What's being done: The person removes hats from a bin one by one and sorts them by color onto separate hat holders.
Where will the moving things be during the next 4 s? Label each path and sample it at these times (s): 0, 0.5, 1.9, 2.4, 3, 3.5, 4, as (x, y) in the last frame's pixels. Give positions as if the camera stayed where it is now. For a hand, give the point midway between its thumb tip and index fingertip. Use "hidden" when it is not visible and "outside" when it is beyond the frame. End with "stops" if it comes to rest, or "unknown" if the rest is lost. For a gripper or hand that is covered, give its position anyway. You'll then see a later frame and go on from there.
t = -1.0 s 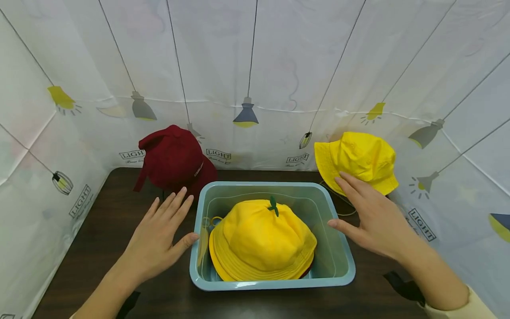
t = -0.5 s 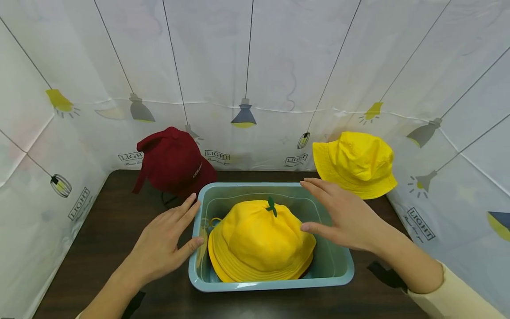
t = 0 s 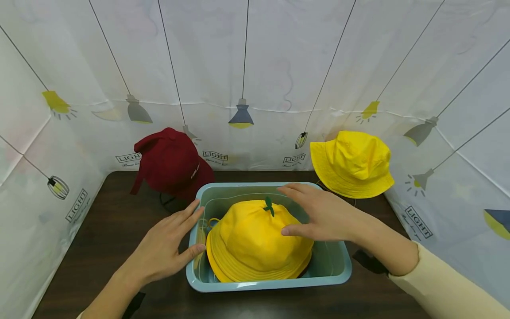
yellow bucket hat with green sprout: (260, 238) (260, 238) (269, 221) (287, 207) (317, 194) (325, 179) (342, 161)
right hand: (285, 208) (274, 213) (294, 192) (307, 175) (331, 152) (350, 136) (372, 114)

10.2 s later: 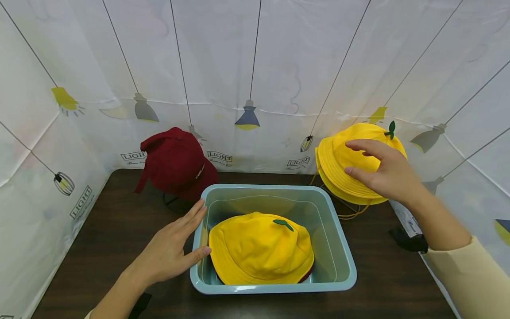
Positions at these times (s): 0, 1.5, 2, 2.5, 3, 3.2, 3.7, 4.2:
right hand: (350, 158) (306, 205) (297, 220) (287, 224) (284, 226) (284, 227) stops

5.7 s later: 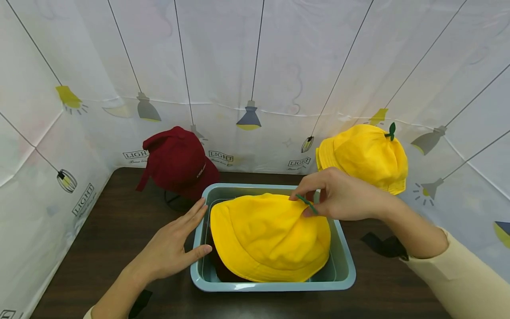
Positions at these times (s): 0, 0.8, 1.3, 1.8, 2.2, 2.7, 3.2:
yellow bucket hat with green sprout: (271, 237) (279, 227) (283, 220) (306, 220) (318, 207) (339, 192) (353, 174)
right hand: (305, 208) (317, 194) (322, 187) (324, 182) (337, 169) (360, 153) (376, 131)

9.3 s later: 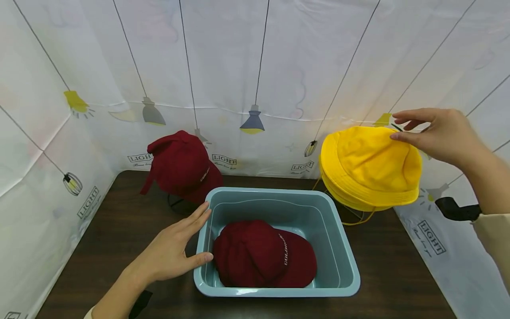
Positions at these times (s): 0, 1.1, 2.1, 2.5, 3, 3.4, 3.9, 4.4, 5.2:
right hand: (396, 126) (353, 154) (315, 177) (304, 183) (287, 190) (276, 198) (267, 209) (262, 221) (259, 232)

